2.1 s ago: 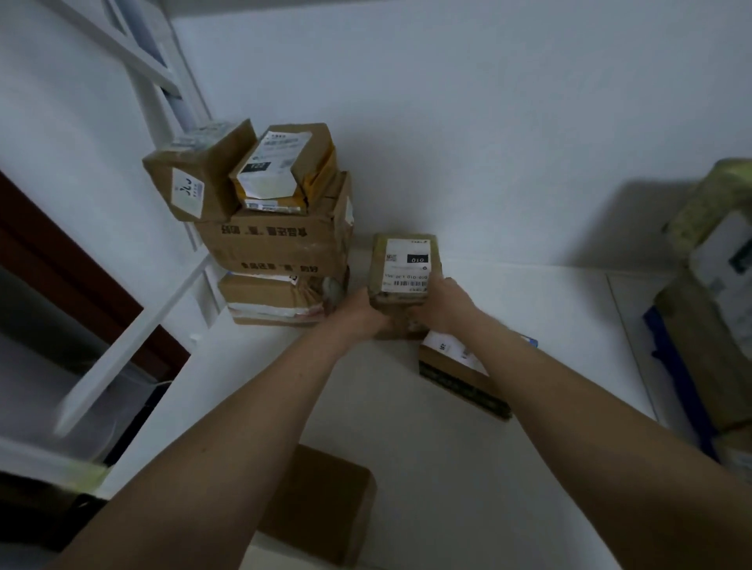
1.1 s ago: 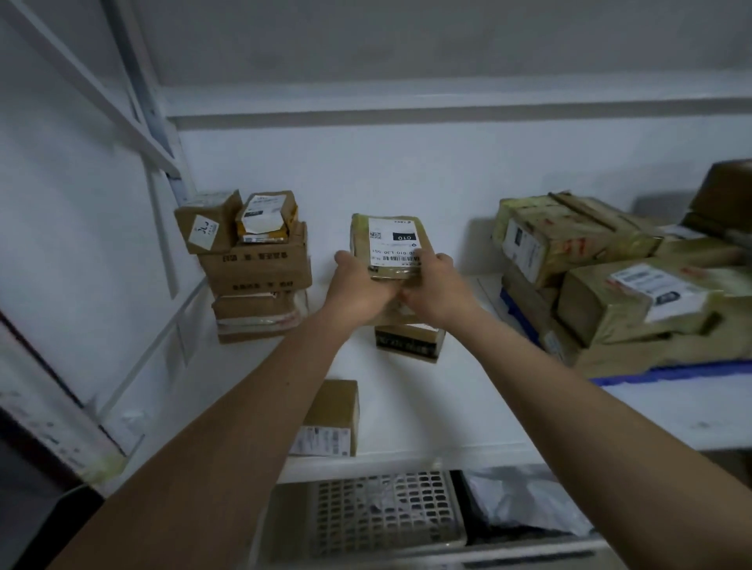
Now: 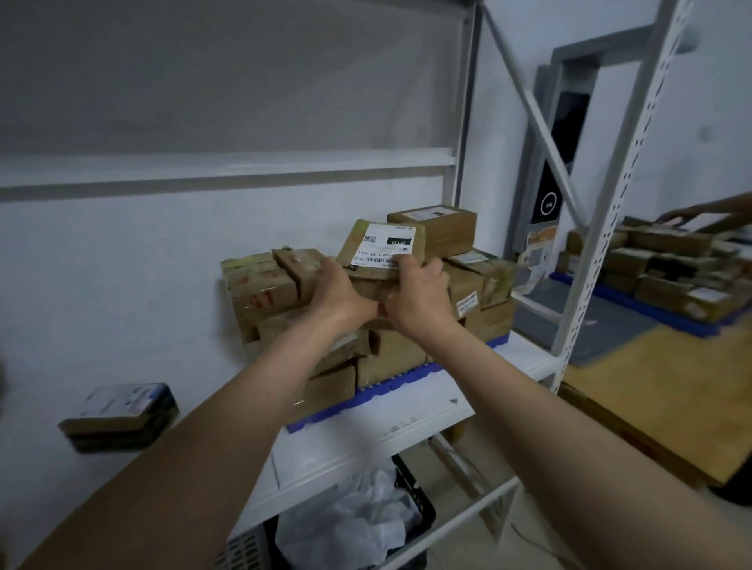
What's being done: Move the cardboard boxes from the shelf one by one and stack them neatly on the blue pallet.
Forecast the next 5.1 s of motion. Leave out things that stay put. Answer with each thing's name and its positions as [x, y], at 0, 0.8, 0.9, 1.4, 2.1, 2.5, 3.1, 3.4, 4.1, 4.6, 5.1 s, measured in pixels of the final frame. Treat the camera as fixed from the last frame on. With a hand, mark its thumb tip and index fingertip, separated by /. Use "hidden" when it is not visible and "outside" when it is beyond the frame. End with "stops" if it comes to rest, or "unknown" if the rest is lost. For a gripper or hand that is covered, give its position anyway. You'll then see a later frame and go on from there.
cardboard box with yellow-green tape: [382, 259] [476, 239] [476, 238] [473, 242] [468, 250] stops
left hand: [396, 303]/[344, 264] [492, 264]/[449, 215] [489, 261]/[451, 213] [467, 261]/[440, 214] [467, 254]/[448, 220] [481, 223]/[458, 219] [366, 291]/[334, 282] [296, 324]/[252, 313] outside outside outside
right hand: [399, 292]/[398, 259] [486, 231]/[502, 227] [489, 228]/[513, 219] [495, 223]/[509, 225] [494, 226]/[499, 227] [481, 220]/[483, 211] [368, 281]/[350, 252] [300, 325]/[273, 286] outside outside outside

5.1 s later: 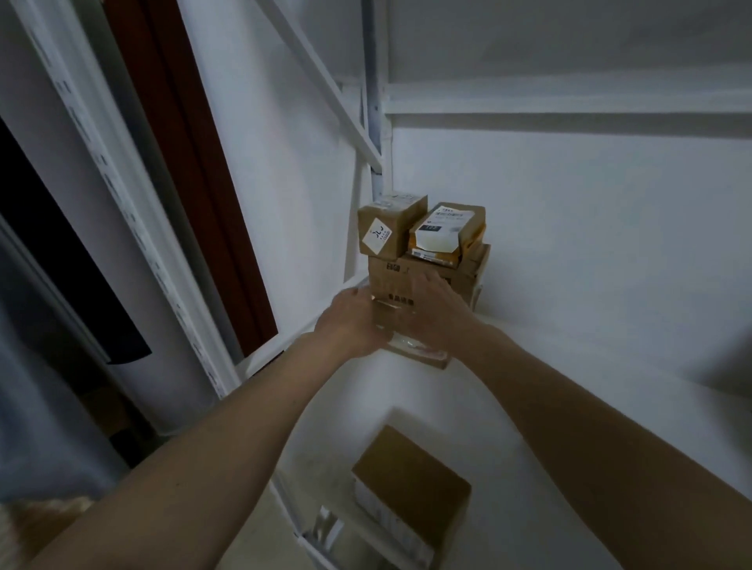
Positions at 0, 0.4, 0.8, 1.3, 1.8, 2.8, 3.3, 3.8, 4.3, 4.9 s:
narrow cardboard box with diamond sticker: [390, 224] [388, 221] [385, 215] [455, 186] outside hidden hidden hidden hidden hidden
left hand: [392, 329]/[377, 293] [398, 244]/[358, 221] [382, 242]/[378, 212] [455, 230]/[445, 201] outside unknown
right hand: [394, 308]/[406, 279] [381, 245]/[398, 220] [374, 234]/[394, 209] [442, 213]/[467, 174] outside unknown

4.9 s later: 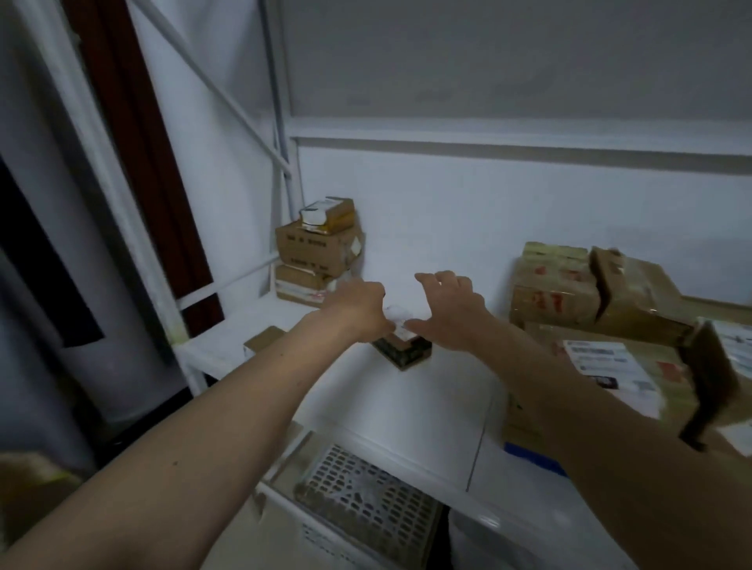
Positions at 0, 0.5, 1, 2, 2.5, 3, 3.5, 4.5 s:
small orange-sided box with 122 label: [328, 215] [328, 215] [328, 215] [327, 213] [318, 207] [327, 241] [430, 282] outside
left hand: [396, 320]/[382, 291] [246, 292]/[249, 268] [247, 272]/[249, 263] [312, 230]/[317, 221] [288, 231]/[285, 211] [273, 276]/[284, 246] [355, 339]/[382, 290] outside
right hand: [400, 321]/[419, 274] [258, 295]/[279, 261] [266, 278]/[288, 254] [303, 225]/[332, 206] [292, 225]/[324, 208] [284, 265]/[326, 244] [359, 312]/[442, 290] outside

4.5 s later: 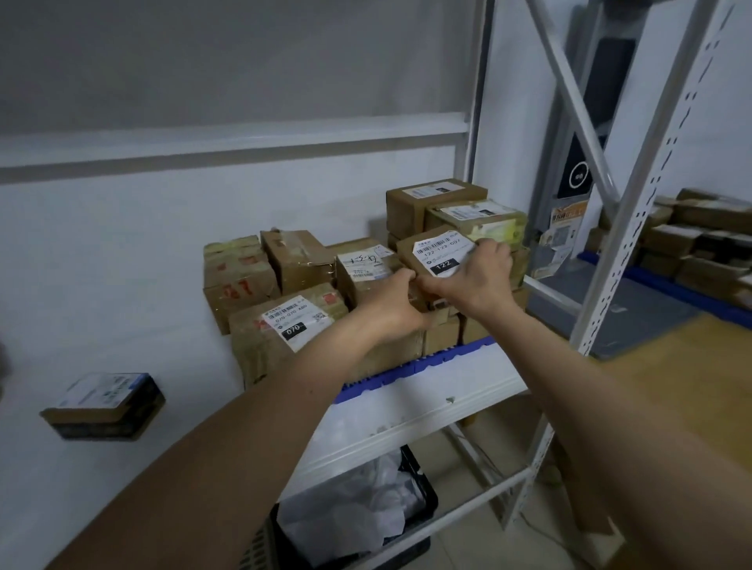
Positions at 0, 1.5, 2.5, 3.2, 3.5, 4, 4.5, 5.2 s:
small orange-sided box with 122 label: [439, 261] [409, 267] hidden hidden hidden hidden hidden hidden
left hand: [439, 319]/[422, 278] [412, 286]/[389, 257] [1, 485]/outside outside outside outside outside outside
right hand: [417, 277]/[472, 244] [404, 267]/[417, 256] [10, 494]/[20, 423] outside outside outside outside outside

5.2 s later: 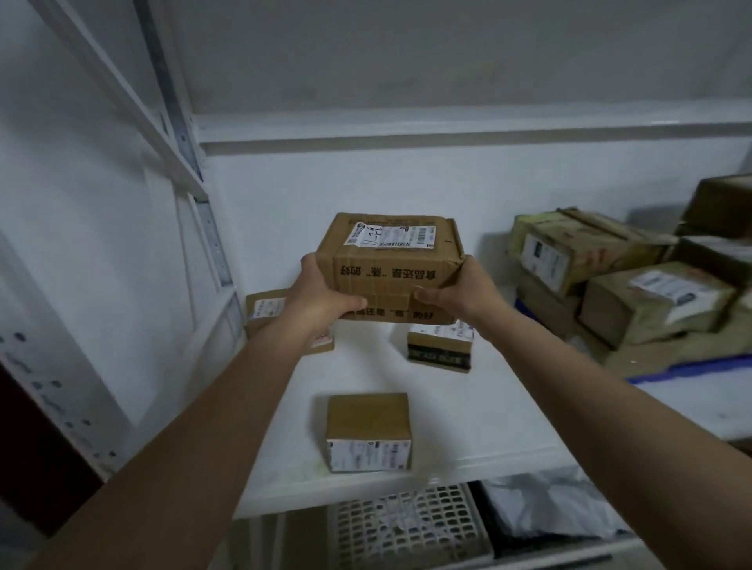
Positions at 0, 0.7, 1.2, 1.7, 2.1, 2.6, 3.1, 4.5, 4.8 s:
large cardboard box with printed Chinese text: [390, 266] [662, 231] outside outside [716, 169] [690, 176] [676, 189] [678, 213] [678, 213]
left hand: [367, 298]/[333, 260] [656, 270]/[601, 210] outside outside/[723, 139] [710, 179]/[676, 165] [706, 140]/[658, 147] [677, 157]/[631, 153] [660, 187]/[638, 172] [616, 234]/[584, 216]
right hand: [408, 298]/[435, 269] [706, 264]/[721, 233] outside outside outside [742, 171]/[734, 177] [737, 167]/[740, 154] [677, 185]/[663, 172] [637, 217]/[612, 205]

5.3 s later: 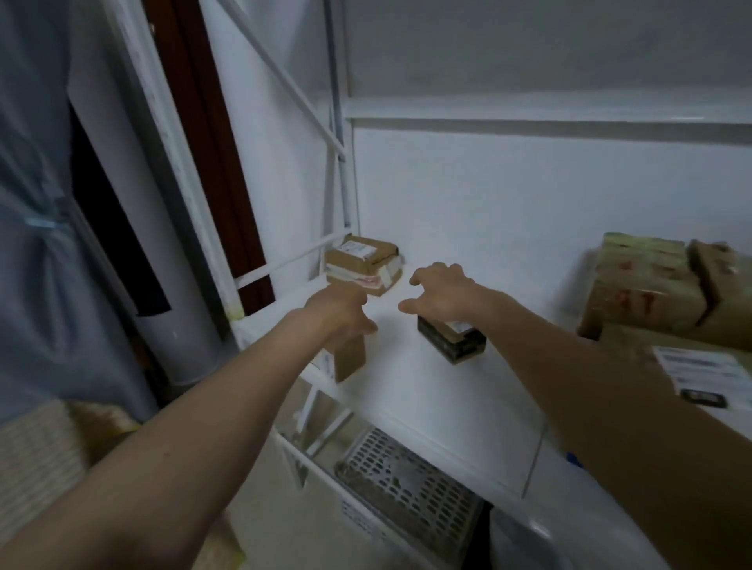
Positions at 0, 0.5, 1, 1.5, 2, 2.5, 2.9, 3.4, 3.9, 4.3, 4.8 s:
small plain brown box with white label: [343, 355] [343, 355] [334, 340] [389, 319] [475, 309] [667, 322] outside outside outside outside hidden
left hand: [379, 325]/[365, 296] [306, 369]/[297, 329] [318, 348]/[313, 327] [373, 310]/[373, 289] [449, 297]/[458, 253] [643, 350]/[641, 256] outside outside [556, 284]/[558, 241] [389, 310]/[391, 277] [402, 334]/[400, 300]
right hand: [398, 303]/[411, 280] [331, 357]/[349, 337] [327, 358]/[356, 314] [370, 305]/[408, 305] [454, 281]/[488, 301] [697, 291]/[678, 331] outside outside [571, 259]/[581, 242] [415, 300]/[438, 288] [442, 308]/[476, 303]

